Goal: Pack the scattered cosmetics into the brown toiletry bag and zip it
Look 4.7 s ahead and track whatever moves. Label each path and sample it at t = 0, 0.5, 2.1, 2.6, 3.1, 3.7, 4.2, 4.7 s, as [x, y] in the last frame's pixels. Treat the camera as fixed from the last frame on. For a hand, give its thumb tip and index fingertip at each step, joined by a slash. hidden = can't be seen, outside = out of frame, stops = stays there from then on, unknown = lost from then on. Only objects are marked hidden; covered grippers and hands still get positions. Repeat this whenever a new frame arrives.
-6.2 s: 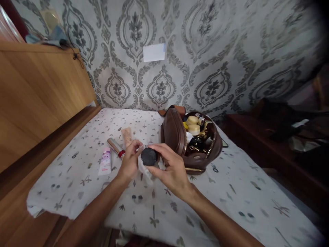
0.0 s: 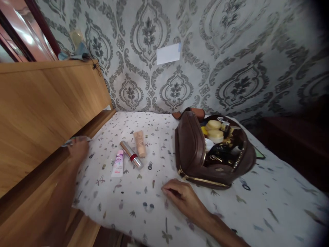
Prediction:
white wipe: [71, 142] hidden [95, 151] stops
peach cosmetic tube: [140, 143] [140, 143] [143, 144] [152, 148] [188, 174] [250, 160] [276, 155] [259, 152]
right hand: [164, 187]/[162, 195] [164, 187]/[163, 194] [166, 192]/[161, 192] [171, 183]/[163, 175] [217, 180]/[183, 175] [277, 177]/[239, 162] [314, 162]/[262, 157] [277, 149]/[255, 144]

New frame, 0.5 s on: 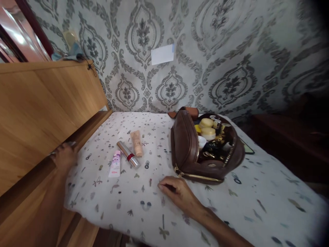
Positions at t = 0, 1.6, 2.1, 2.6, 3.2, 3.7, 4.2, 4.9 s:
peach cosmetic tube: [137, 143] [140, 143] [148, 147] [183, 170] [238, 154] [260, 149] [246, 147] [240, 131]
right hand: [160, 184]/[160, 192] [163, 189]/[158, 189] [167, 180]/[160, 173] [209, 174]/[177, 172] [260, 169]/[228, 157] [291, 153]/[249, 151] [261, 143]/[242, 139] [250, 131]/[242, 126]

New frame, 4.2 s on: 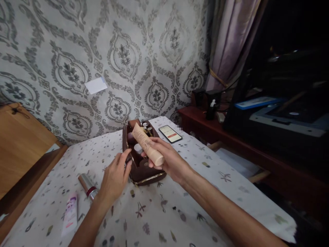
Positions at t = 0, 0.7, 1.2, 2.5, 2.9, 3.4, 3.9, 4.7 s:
peach cosmetic tube: [148, 145] [138, 136] [136, 138] [128, 145] [128, 146] [128, 146] [128, 146] hidden
left hand: [129, 161]/[131, 150] [127, 162]/[129, 150] [127, 162]/[129, 151] [126, 163]/[128, 152] [126, 163]/[129, 152] [127, 164]/[130, 153] [127, 165]/[129, 151] [116, 175]/[115, 162]
right hand: [148, 141]/[146, 140] [140, 135]/[139, 132] [139, 135]/[138, 131] [123, 148]/[125, 143] [125, 147]/[126, 144] [133, 146]/[129, 146] [139, 146]/[139, 147] [133, 143]/[131, 139]

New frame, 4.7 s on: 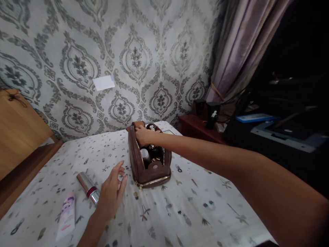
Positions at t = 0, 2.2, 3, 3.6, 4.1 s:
left hand: [124, 176]/[123, 162] [129, 185]/[133, 182] [131, 187]/[134, 183] [131, 186]/[134, 184] [133, 184]/[135, 183]

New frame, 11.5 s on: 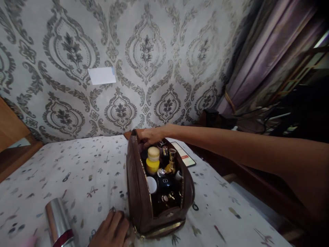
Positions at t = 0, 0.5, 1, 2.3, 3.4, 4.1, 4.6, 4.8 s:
silver bottle with red band: [60, 225] [60, 225] [60, 225] [48, 242] outside outside [141, 202] [167, 175]
left hand: [123, 231]/[126, 221] [124, 231]/[126, 221] [125, 232]/[127, 222] outside outside outside [146, 234]/[141, 191] [142, 217]/[137, 186]

